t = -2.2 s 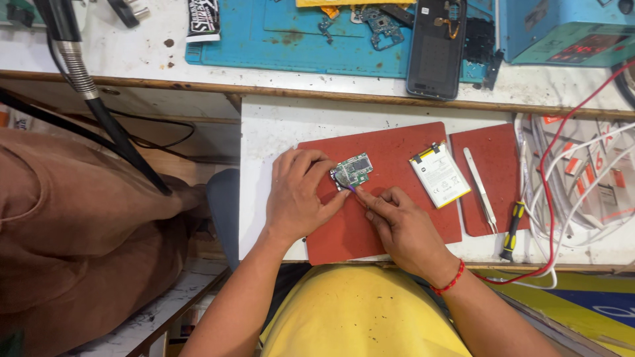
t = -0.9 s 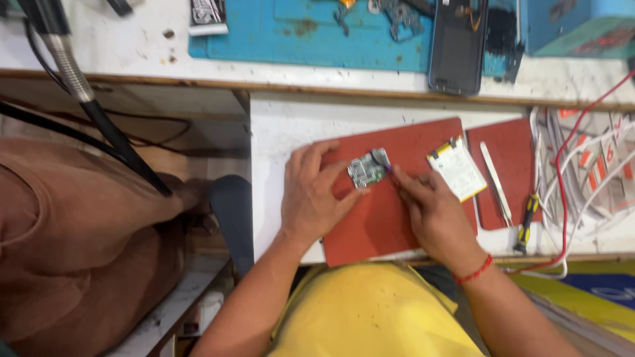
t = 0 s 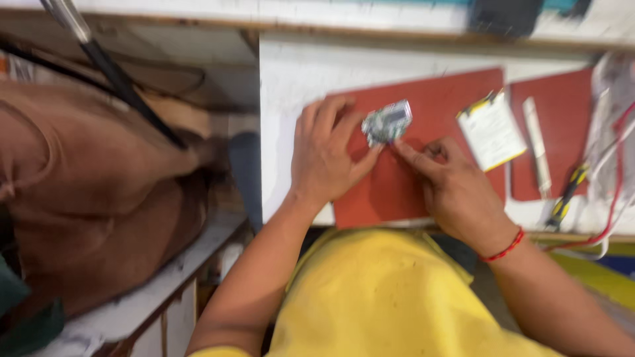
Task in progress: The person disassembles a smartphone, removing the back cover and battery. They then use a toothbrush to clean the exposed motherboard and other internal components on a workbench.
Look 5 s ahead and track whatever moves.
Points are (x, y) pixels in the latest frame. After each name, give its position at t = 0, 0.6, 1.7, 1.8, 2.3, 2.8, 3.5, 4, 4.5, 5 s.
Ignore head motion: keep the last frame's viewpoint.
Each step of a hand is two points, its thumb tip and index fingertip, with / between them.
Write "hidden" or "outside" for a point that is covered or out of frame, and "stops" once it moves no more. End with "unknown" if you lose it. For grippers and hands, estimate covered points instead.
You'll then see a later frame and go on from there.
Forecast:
purple and teal toothbrush: (391, 140) (391, 143) (390, 124) (374, 147) (384, 135) (392, 112) (398, 142) (398, 135) (385, 139) (382, 142)
small green phone motherboard: (387, 122) (388, 133) (382, 133) (383, 129) (385, 128) (383, 128) (388, 135) (384, 142) (383, 134) (380, 133)
left hand: (372, 149)/(361, 118) (378, 156)/(363, 127) (371, 156)/(357, 126) (370, 155)/(357, 116) (376, 155)/(358, 118) (374, 151)/(360, 115) (377, 160)/(364, 120) (376, 165)/(358, 134) (374, 161)/(354, 130) (375, 159)/(353, 131)
right hand: (432, 175)/(403, 141) (427, 178)/(400, 136) (416, 179)/(392, 140) (421, 182)/(388, 143) (424, 161)/(392, 129) (429, 155)/(397, 123) (421, 175)/(398, 133) (423, 189)/(403, 146) (410, 178)/(393, 140) (419, 177)/(389, 135)

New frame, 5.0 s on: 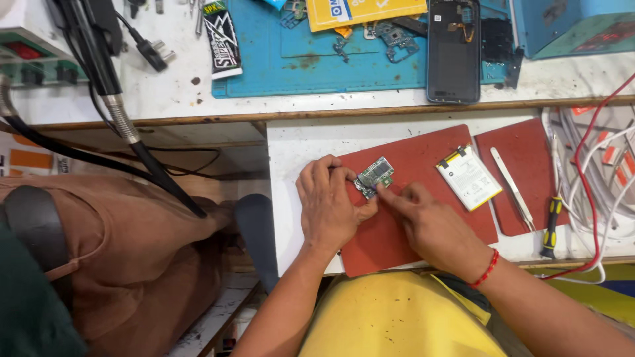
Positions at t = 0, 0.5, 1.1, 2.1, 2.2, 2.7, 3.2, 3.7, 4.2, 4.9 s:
purple and teal toothbrush: (376, 184) (382, 168) (387, 172) (370, 182) (376, 160) (376, 165) (374, 184) (384, 188) (356, 175) (381, 162)
right hand: (413, 210)/(380, 178) (412, 194)/(391, 165) (416, 208)/(386, 179) (409, 199)/(379, 176) (407, 197)/(379, 173) (410, 204)/(380, 187) (408, 200)/(380, 175) (421, 210)/(385, 180) (403, 204)/(368, 178) (410, 192)/(387, 163)

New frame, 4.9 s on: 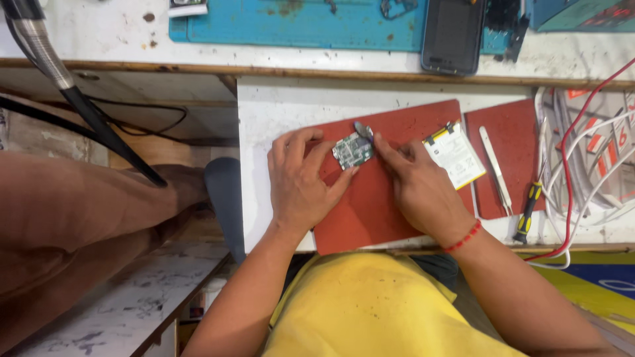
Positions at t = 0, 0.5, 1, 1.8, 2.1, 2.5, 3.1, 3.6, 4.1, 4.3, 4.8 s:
purple and teal toothbrush: (369, 137) (358, 150) (352, 155) (375, 132) (379, 150) (369, 132) (355, 160) (367, 123) (378, 127) (366, 149) (370, 128)
right hand: (397, 172)/(375, 139) (390, 185)/(363, 150) (392, 178)/(362, 148) (403, 178)/(376, 142) (405, 180)/(384, 146) (401, 173)/(369, 142) (393, 181)/(363, 150) (400, 170)/(375, 130) (401, 170)/(379, 130) (399, 174)/(373, 140) (395, 164)/(375, 129)

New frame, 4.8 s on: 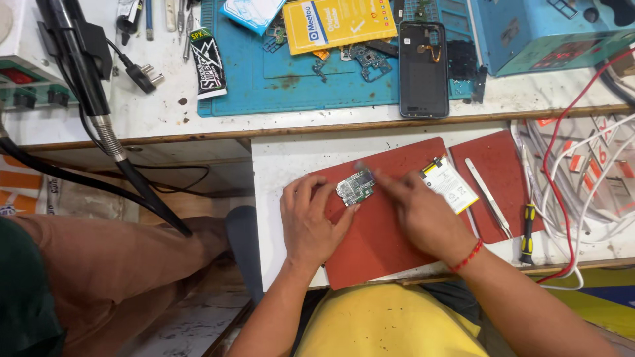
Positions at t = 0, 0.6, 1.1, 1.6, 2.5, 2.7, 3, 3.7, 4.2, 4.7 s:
purple and teal toothbrush: (370, 175) (355, 212) (342, 217) (347, 208) (333, 199) (354, 210) (370, 191) (385, 195) (398, 182) (384, 188)
small green phone motherboard: (356, 186) (356, 199) (346, 199) (348, 195) (348, 194) (349, 194) (353, 197) (370, 194) (374, 197) (367, 201)
right hand: (396, 204)/(375, 176) (397, 217)/(366, 191) (394, 220)/(363, 195) (393, 221)/(362, 193) (387, 216)/(357, 190) (398, 227)/(368, 199) (395, 210)/(377, 181) (390, 225)/(369, 195) (399, 214)/(377, 183) (400, 216)/(377, 186)

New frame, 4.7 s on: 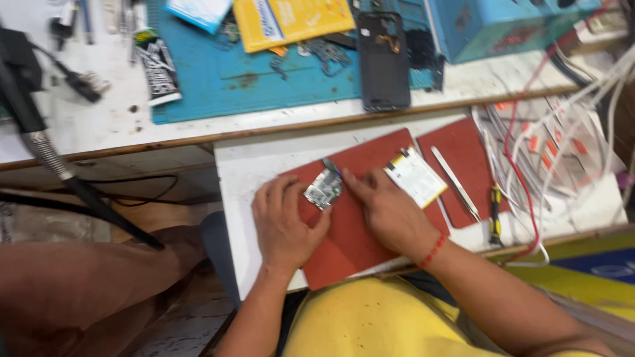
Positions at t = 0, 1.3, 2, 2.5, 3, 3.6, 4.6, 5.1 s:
purple and teal toothbrush: (337, 172) (347, 251) stops
left hand: (324, 209)/(303, 187) (245, 213)/(209, 195) (349, 220)/(323, 186) (316, 207)/(286, 177) (336, 223)/(308, 192) (336, 219)/(310, 188) (341, 216)/(314, 182) (337, 211)/(314, 182)
right hand: (369, 202)/(344, 174) outside unknown

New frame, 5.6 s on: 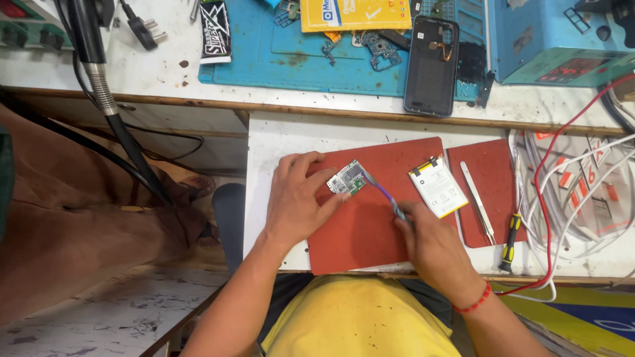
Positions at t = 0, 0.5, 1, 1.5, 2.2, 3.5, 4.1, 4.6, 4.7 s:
purple and teal toothbrush: (391, 200) (353, 193) (357, 189) (353, 163) stops
left hand: (345, 198)/(332, 172) (347, 203)/(326, 184) (348, 207)/(322, 189) (341, 202)/(316, 181) (342, 202)/(318, 183) (334, 188)/(325, 181) (345, 202)/(321, 184) stops
right hand: (396, 223)/(398, 205) (387, 213)/(364, 186) (375, 203)/(361, 181) (376, 187)/(363, 167) (369, 186)/(360, 165) (361, 167)/(363, 149) (364, 174)/(360, 160) (367, 178)/(361, 161) (369, 179)/(360, 161)

